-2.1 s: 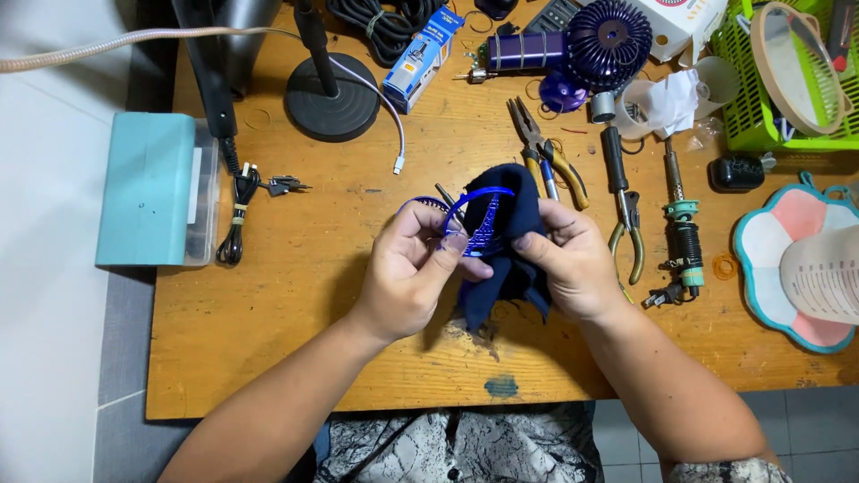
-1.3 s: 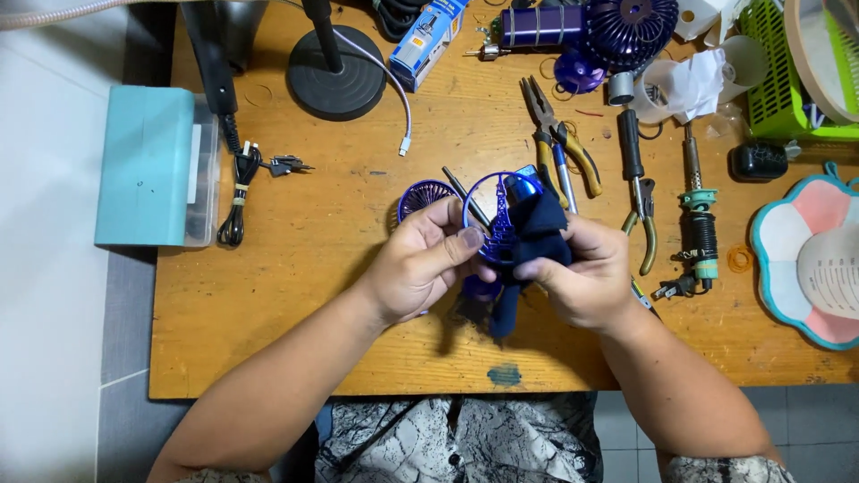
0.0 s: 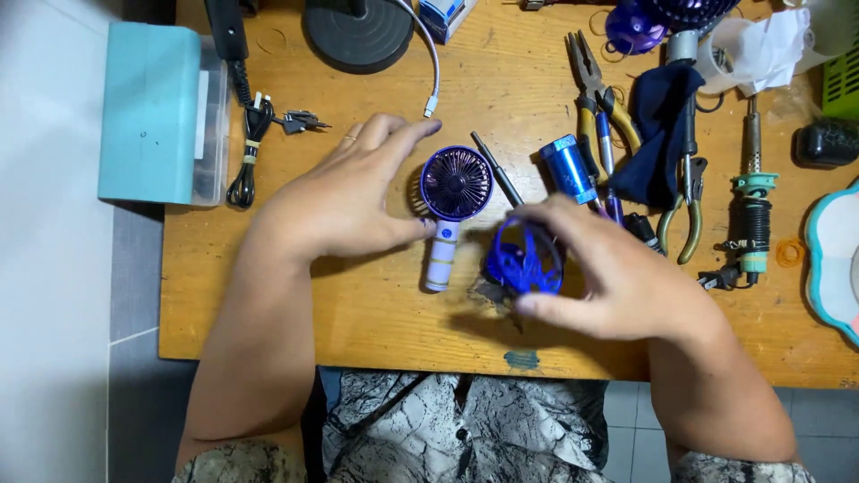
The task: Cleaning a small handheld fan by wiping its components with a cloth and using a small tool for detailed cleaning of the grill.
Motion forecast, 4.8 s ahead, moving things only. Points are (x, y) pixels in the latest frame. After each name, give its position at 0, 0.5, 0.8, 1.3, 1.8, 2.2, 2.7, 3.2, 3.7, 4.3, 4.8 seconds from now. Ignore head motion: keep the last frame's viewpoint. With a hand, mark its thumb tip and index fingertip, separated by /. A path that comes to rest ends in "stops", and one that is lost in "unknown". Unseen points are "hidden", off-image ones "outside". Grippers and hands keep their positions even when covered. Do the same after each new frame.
blue Eiffel Tower fan grill: (525, 260) (515, 264) (552, 210) (555, 206) (555, 200) (561, 196) (557, 197) (551, 198) stops
small fan with lavender handle: (450, 212) (460, 214) (457, 214) (511, 220) (518, 220) stops
left hand: (439, 236)/(436, 120) (460, 237)/(470, 132) (464, 233)/(465, 151) (521, 254)/(518, 137) (506, 250)/(516, 131) (514, 253)/(520, 128) (508, 252)/(517, 131) (510, 253)/(520, 134) (510, 246)/(523, 133) (519, 249)/(514, 134) (518, 247)/(519, 133)
right hand: (521, 306)/(505, 227) (514, 315)/(491, 219) (533, 253)/(559, 152) (523, 258)/(610, 169) (521, 257)/(608, 175) (523, 260)/(625, 170) (522, 248)/(610, 174) (516, 250)/(601, 182) (516, 245)/(589, 183) (520, 246)/(587, 193) (519, 244)/(593, 194)

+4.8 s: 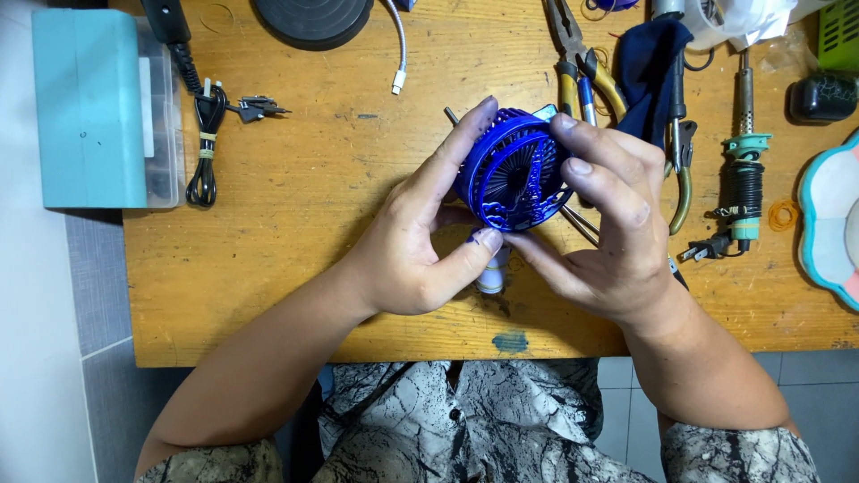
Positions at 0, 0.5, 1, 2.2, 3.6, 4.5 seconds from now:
blue Eiffel Tower fan grill: (523, 180) (527, 181) (524, 181) (528, 202) (508, 175) (500, 166)
left hand: (494, 232)/(489, 106) (496, 233)/(490, 108) (497, 235)/(491, 111) (507, 234)/(506, 143) (477, 192)/(475, 102) (469, 172)/(481, 95)
right hand: (498, 227)/(572, 171) (502, 233)/(627, 163) (496, 229)/(596, 160) (583, 175)/(591, 167) (553, 198)/(553, 131) (527, 208)/(546, 117)

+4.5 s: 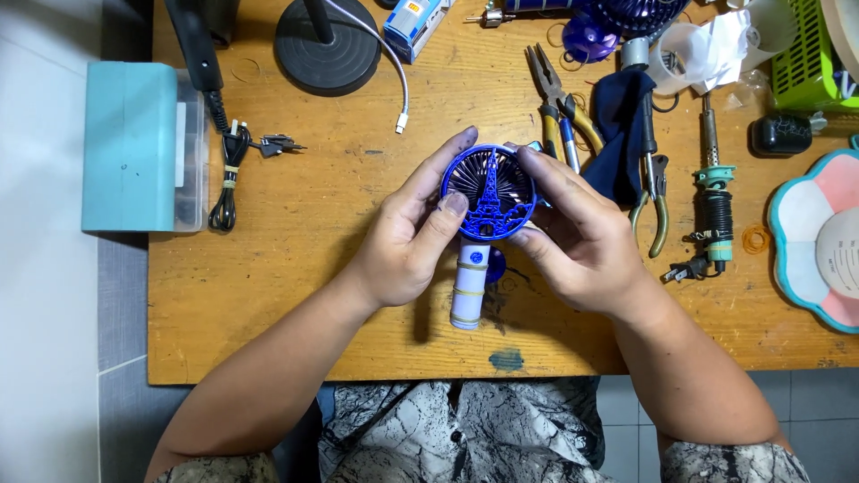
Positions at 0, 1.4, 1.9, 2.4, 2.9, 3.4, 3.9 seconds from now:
blue Eiffel Tower fan grill: (489, 193) (487, 198) (487, 205) (485, 202) (492, 195) (492, 207) (493, 235)
small fan with lavender handle: (479, 231) (473, 233) (476, 236) (476, 231) (483, 225) (485, 234) (484, 250)
left hand: (461, 198)/(471, 135) (496, 243)/(473, 141) (495, 248)/(473, 154) (492, 240)/(471, 147) (479, 227)/(469, 139) (458, 209)/(452, 132) (471, 226)/(491, 184)
right hand: (514, 230)/(526, 153) (510, 250)/(528, 162) (505, 252)/(528, 169) (517, 229)/(527, 166) (520, 225)/(537, 137) (528, 230)/(532, 163) (537, 223)/(530, 201)

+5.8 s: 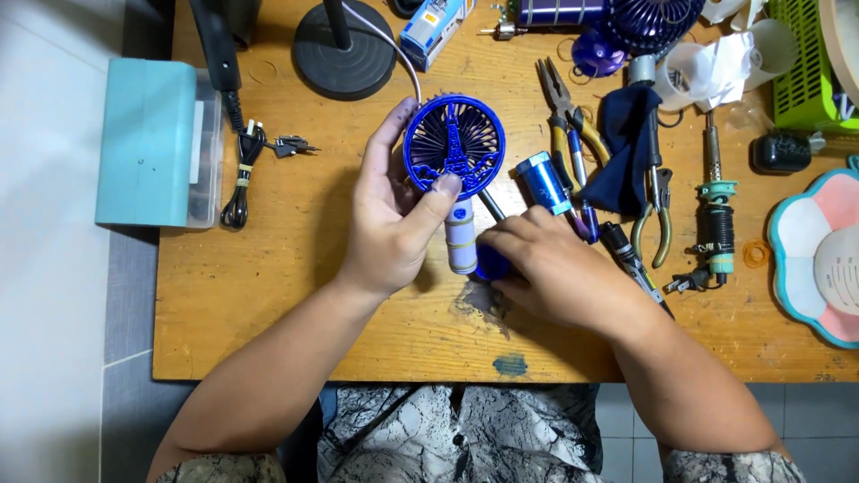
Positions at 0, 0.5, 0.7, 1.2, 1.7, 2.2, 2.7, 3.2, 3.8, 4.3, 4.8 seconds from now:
blue Eiffel Tower fan grill: (454, 148) (425, 135) (449, 167) (421, 172) (393, 159) stops
navy cleaning cloth: (624, 148) (624, 148) (624, 148) (624, 148) (624, 148) (636, 158) (495, 199) (514, 209) (491, 234) (499, 235) (534, 274)
small fan with lavender handle: (456, 182) (440, 174) (436, 203) (410, 203) (391, 191) stops
round blue base cap: (493, 262) (498, 236) (539, 200) (538, 199) (495, 212) (509, 224) (507, 233) (505, 243) hidden hidden hidden
left hand: (452, 180)/(410, 104) (434, 165)/(416, 123) (456, 182)/(439, 122) (434, 179)/(405, 129) (498, 227)/(495, 165) (523, 251)/(512, 193) (517, 240)/(496, 206) (503, 249)/(505, 221) (537, 283)/(524, 255) (506, 242)/(492, 149) (520, 286)/(523, 206)
right hand: (502, 287)/(480, 232) (490, 268)/(493, 214) (525, 222)/(534, 165) (521, 227)/(530, 172) (521, 244)/(554, 158) (679, 130)/(673, 128) (548, 263)/(524, 217) (534, 271)/(551, 212) (520, 279)/(513, 211) (551, 272)/(532, 204) (504, 281)/(504, 257)

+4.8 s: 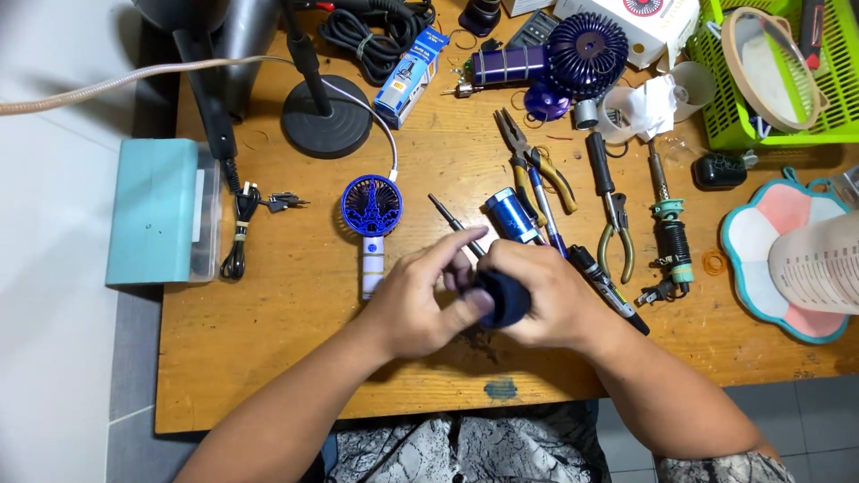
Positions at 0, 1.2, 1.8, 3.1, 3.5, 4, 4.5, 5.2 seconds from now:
navy cleaning cloth: (503, 297) (494, 270) (497, 273) (469, 277) (476, 274) (470, 291) (495, 273) (549, 213)
round blue base cap: hidden (489, 250) (491, 243) hidden hidden hidden hidden (443, 241)
left hand: (487, 308)/(485, 237) (457, 255)/(475, 226) (473, 266)/(479, 244) (462, 263)/(481, 250) (472, 258)/(488, 253) (451, 249)/(449, 289) (475, 273)/(481, 236) (452, 273)/(447, 219)
right hand: (477, 306)/(477, 284) (483, 256)/(500, 204) (528, 241)/(505, 216) (489, 272)/(481, 231) (488, 255)/(487, 224) (470, 277)/(472, 244) (510, 235)/(486, 219) (580, 182)/(576, 185)

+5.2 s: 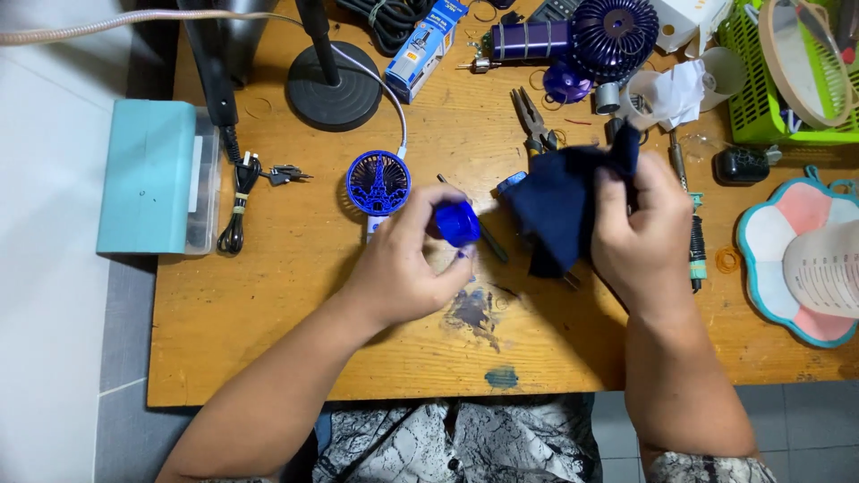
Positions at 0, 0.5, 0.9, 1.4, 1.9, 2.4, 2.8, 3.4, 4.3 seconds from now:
blue Eiffel Tower fan grill: (378, 182) (378, 182) (388, 178) (377, 169) (379, 171) (414, 201) (414, 210) stops
navy cleaning cloth: (569, 199) (628, 160) stops
small fan with lavender handle: (377, 212) (377, 212) (383, 211) (390, 202) (413, 190) (451, 209) stops
round blue base cap: (456, 223) (481, 236) (504, 221) (482, 238) (494, 230) (546, 223) (537, 235) (529, 228) (533, 220)
left hand: (464, 257)/(462, 199) (481, 264)/(485, 187) (409, 194)/(374, 125) (402, 169)/(372, 139) (384, 148)/(353, 128) (407, 182)/(397, 159) (416, 187)/(426, 165) (409, 187)/(418, 165) (409, 190)/(398, 170)
right hand: (605, 167)/(600, 171) (510, 250)/(492, 191) (502, 244)/(505, 188) (478, 261)/(478, 208) (489, 250)/(509, 207) (529, 226)/(541, 195) (505, 242)/(525, 208) (499, 257)/(522, 199) (538, 229)/(521, 180)

